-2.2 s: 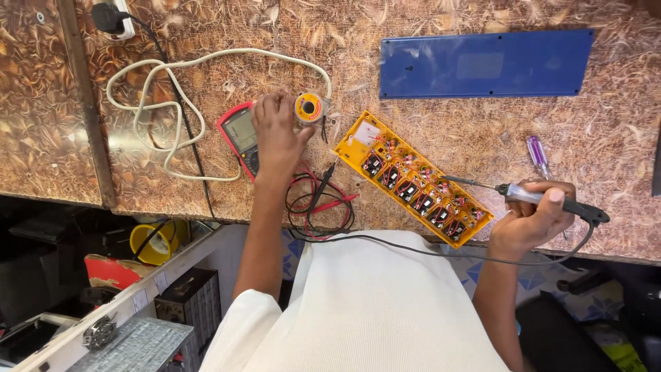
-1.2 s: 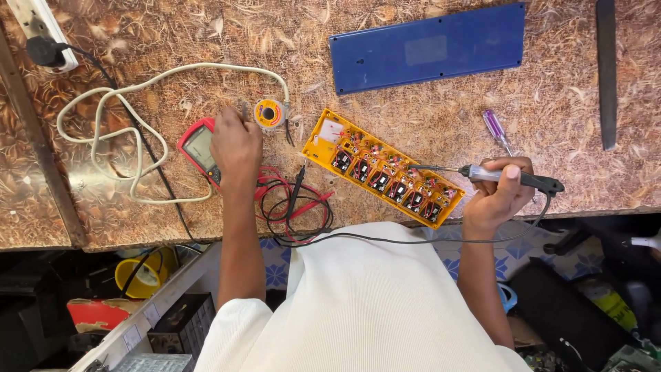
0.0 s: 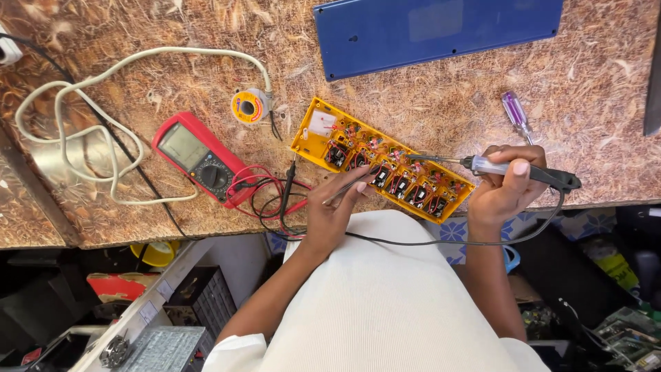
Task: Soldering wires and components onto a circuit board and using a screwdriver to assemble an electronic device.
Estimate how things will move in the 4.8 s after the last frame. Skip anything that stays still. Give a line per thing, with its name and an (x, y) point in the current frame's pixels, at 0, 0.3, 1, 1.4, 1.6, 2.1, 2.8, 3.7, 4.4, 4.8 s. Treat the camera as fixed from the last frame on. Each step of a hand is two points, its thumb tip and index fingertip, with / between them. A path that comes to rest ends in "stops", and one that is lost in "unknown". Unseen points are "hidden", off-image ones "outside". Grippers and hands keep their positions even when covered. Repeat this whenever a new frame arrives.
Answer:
soldering iron: (491, 166) (489, 159) (484, 148) (485, 149) (487, 146) (486, 146) (463, 137) stops
metal tweezers: (350, 187) (357, 181) (357, 174) (357, 174) (356, 174) (356, 172) (351, 170) stops
left hand: (362, 186)/(368, 167) (368, 181)/(373, 162) (366, 175)/(370, 157) (365, 173)/(369, 156) (365, 173)/(368, 156) (362, 171)/(369, 157) (359, 171)/(366, 157) stops
right hand: (522, 162)/(502, 163) (518, 153)/(501, 157) (513, 141)/(498, 145) (515, 142)/(498, 147) (515, 140)/(498, 144) (514, 140)/(497, 145) (484, 124)/(468, 133) (482, 132)/(469, 137) stops

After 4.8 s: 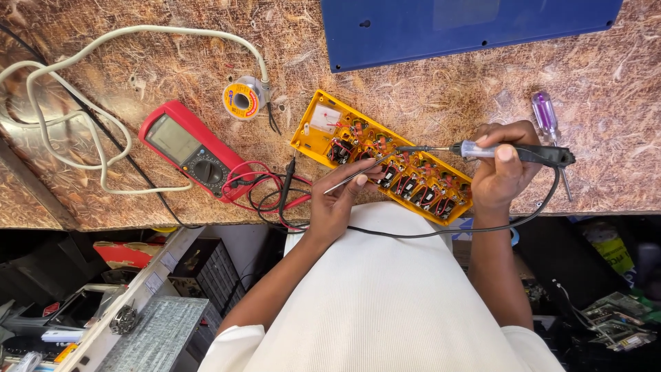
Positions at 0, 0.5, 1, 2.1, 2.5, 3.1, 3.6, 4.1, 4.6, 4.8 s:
soldering iron: (480, 151) (489, 152) (489, 151) (490, 152) (489, 152) (489, 153) (492, 156) (504, 196) (516, 244) (526, 253)
metal tweezers: (354, 177) (355, 176) (354, 176) (354, 175) (354, 175) (353, 176) (349, 178) (353, 199) (372, 204) (375, 203)
left hand: (363, 178)/(372, 160) (364, 179)/(374, 160) (362, 178)/(373, 160) (363, 178)/(373, 159) (362, 177)/(373, 160) (363, 178)/(372, 160) (357, 180)/(369, 162) (367, 204)/(377, 187) (381, 212)/(396, 192) (384, 211)/(398, 191)
right hand: (504, 147)/(488, 146) (515, 150)/(502, 146) (516, 149)/(499, 146) (516, 150)/(503, 146) (516, 150)/(501, 147) (516, 152)/(500, 148) (521, 156)/(504, 152) (536, 204)/(518, 190) (545, 256)/(528, 242) (557, 269)/(540, 255)

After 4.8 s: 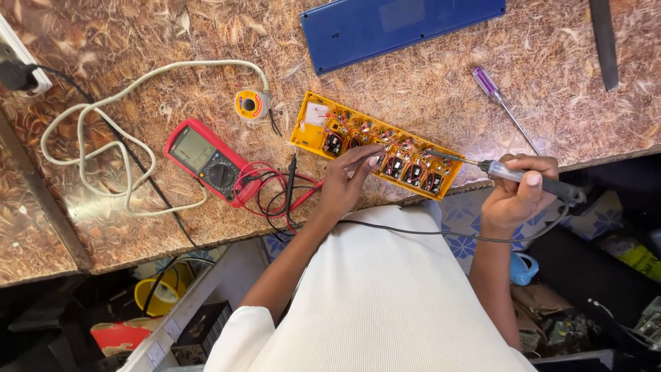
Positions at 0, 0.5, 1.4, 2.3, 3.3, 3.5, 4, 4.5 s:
soldering iron: (502, 172) (505, 175) (506, 182) (498, 143) (504, 153) (505, 153) (507, 151) (511, 152)
metal tweezers: (366, 158) (368, 158) (364, 161) (373, 152) (400, 165) (405, 166) hidden hidden
left hand: (374, 160)/(383, 147) (374, 159)/(384, 148) (371, 162)/(380, 152) (383, 150)/(392, 142) (408, 164)/(421, 151) (415, 161)/(426, 149) (423, 154)/(431, 144) (417, 151)/(427, 141)
right hand: (529, 171)/(515, 172) (534, 176)/(516, 173) (534, 183)/(514, 179) (524, 139)/(507, 142) (530, 153)/(512, 153) (531, 153)/(512, 152) (534, 153)/(516, 151) (538, 154)/(518, 153)

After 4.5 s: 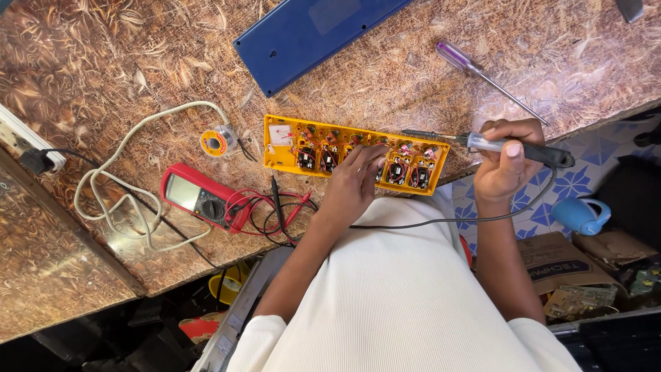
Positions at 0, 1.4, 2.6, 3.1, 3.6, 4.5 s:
soldering iron: (484, 143) (511, 147) (506, 167) (597, 167) (588, 147) (588, 139)
left hand: (377, 162)/(387, 148) (409, 164)/(418, 153) (346, 215)/(360, 206) (341, 221)/(354, 216) (339, 229)/(350, 223) (334, 221)/(346, 216)
right hand: (513, 144)/(496, 140) (544, 149)/(525, 142) (540, 176)/(522, 161) (612, 179)/(599, 178) (598, 157)/(579, 157) (603, 151)/(581, 151)

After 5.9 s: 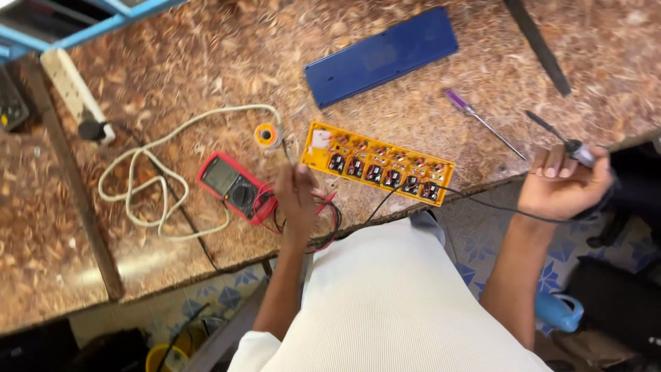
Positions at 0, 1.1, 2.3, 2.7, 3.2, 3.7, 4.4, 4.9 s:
soldering iron: (578, 153) (544, 153) (529, 147) (541, 155) (537, 157) stops
metal tweezers: (288, 155) (266, 168) hidden (224, 191) stops
left hand: (300, 168)/(309, 184) (262, 177)/(276, 179) (233, 177)/(228, 169) (318, 152)/(306, 136) (321, 149)/(307, 133) (324, 148)/(308, 133) (316, 152)/(307, 134) (322, 146)/(310, 130)
right hand: (601, 161)/(592, 153) (576, 165)/(547, 176) (576, 183)/(532, 185) (574, 171)/(557, 161) (568, 171)/(554, 162) stops

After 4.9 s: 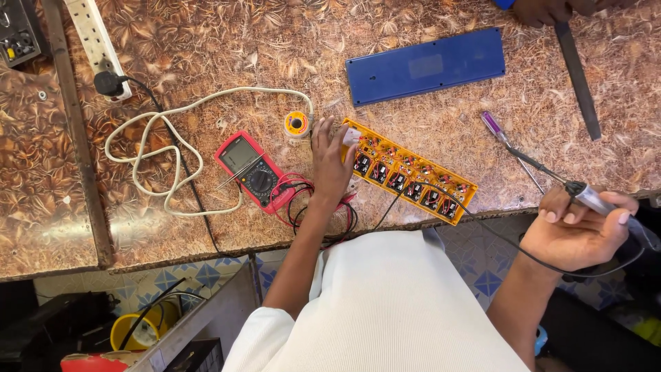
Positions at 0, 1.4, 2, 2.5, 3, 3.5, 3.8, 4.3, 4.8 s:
soldering iron: (588, 197) (595, 230) (570, 227) (563, 194) (564, 188) (561, 182) (564, 178) (641, 232) (600, 248)
left hand: (355, 144)/(346, 125) (359, 146)/(351, 124) (358, 148)/(364, 135) (408, 234)/(407, 236) (381, 244)/(377, 248) (378, 236)/(369, 246) (380, 229)/(372, 236) (397, 208)/(393, 211) (437, 246)/(426, 243)
right hand: (621, 217)/(602, 205) (622, 245)/(601, 231) (585, 232)/(574, 228) (582, 199)/(572, 187) (582, 189)/(572, 187) (579, 182)/(568, 178) (583, 181)/(573, 168) (659, 240)/(652, 234) (583, 248)/(587, 233)

